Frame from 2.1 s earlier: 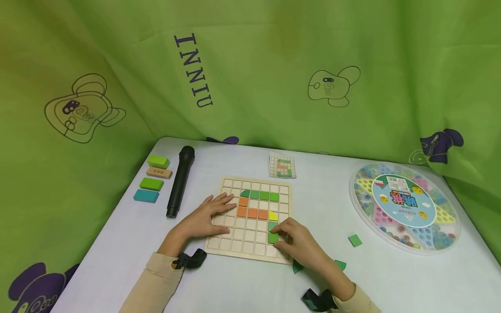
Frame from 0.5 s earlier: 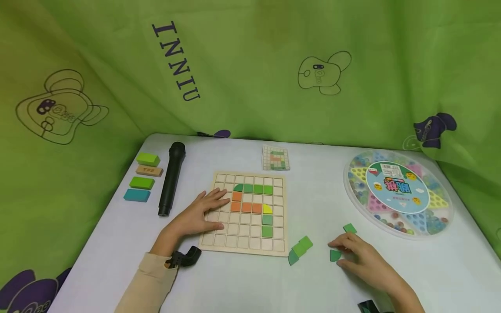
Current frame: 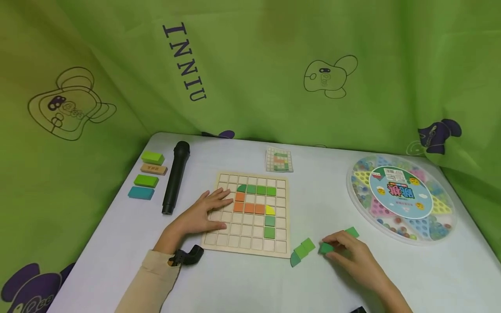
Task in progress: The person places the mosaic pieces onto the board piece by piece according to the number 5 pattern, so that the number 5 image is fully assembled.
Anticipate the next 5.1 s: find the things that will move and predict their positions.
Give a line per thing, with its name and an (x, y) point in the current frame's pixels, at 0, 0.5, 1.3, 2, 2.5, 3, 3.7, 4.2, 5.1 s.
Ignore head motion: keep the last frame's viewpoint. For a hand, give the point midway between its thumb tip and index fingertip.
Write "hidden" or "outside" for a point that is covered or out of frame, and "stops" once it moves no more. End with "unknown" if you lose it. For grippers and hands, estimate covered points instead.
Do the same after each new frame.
dark green quarter-circle tile: (325, 249) (278, 244) (268, 245) stops
light green square tile: (308, 244) (308, 244) (308, 244) (308, 244) (303, 238) (262, 243) (257, 244) stops
light green square tile: (301, 250) (301, 250) (301, 250) (301, 250) (301, 250) (301, 250) (301, 250) (301, 250) (289, 243)
right hand: (325, 250) (276, 246) (267, 245) (306, 247) (302, 240) (260, 246) (255, 247) (293, 244) (290, 246)

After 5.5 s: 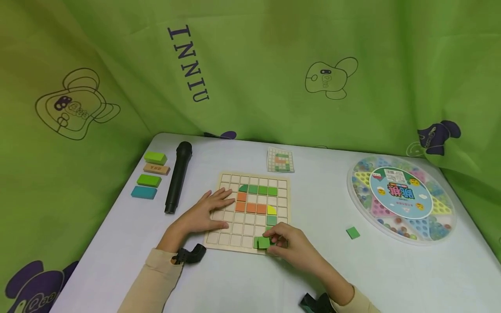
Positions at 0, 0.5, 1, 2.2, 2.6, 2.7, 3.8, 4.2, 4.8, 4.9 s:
light green square tile: (264, 243) (248, 242) stops
dark green quarter-circle tile: hidden hidden hidden (296, 257) (299, 254) (296, 250) (235, 241) stops
right hand: (265, 245) (248, 245) (249, 245) (294, 260) (296, 257) (294, 253) (232, 245) stops

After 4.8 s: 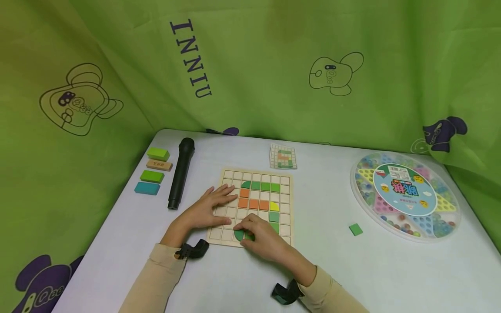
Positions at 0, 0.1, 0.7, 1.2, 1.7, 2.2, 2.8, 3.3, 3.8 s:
medium green square tile: (355, 229) (355, 229) (355, 229) (355, 229) (355, 229) (356, 229) (357, 229) (345, 223) (276, 224)
right hand: (236, 237) (236, 238) (236, 238) (236, 238) (245, 234) (321, 222) (354, 230) (344, 224) (279, 226)

